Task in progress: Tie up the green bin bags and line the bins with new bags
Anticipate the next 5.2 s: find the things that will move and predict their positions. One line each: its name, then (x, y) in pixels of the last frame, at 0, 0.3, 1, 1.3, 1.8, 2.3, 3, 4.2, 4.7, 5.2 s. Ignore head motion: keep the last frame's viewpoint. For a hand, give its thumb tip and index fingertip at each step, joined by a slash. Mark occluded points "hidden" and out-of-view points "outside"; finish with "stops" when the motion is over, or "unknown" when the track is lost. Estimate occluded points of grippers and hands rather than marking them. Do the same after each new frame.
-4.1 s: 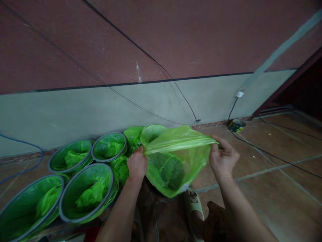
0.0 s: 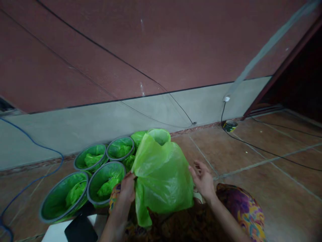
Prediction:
green plastic bin bag: (157, 177) (153, 177) (148, 178) (152, 175) (162, 165) (149, 162) (159, 167) (161, 180) (151, 166) (152, 163)
right hand: (188, 168)/(192, 162) (177, 160)/(169, 166) (183, 161)/(179, 163) (191, 158)/(191, 153) (207, 152)/(205, 145) (201, 163)/(197, 149) (208, 160)/(206, 160) (194, 150)/(193, 151) (179, 168)/(176, 165) (172, 168)/(169, 167)

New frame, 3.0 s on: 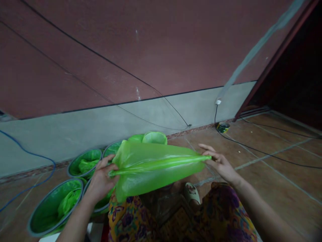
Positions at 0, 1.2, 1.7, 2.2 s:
green plastic bin bag: (156, 168) (158, 182) (148, 169) (149, 166)
left hand: (121, 175)/(117, 172) (135, 203)/(135, 189) (122, 172)/(121, 171) (137, 163)/(139, 163)
right hand: (202, 160)/(200, 160) (189, 151)/(189, 152) (176, 169)/(173, 167) (170, 171)/(167, 170)

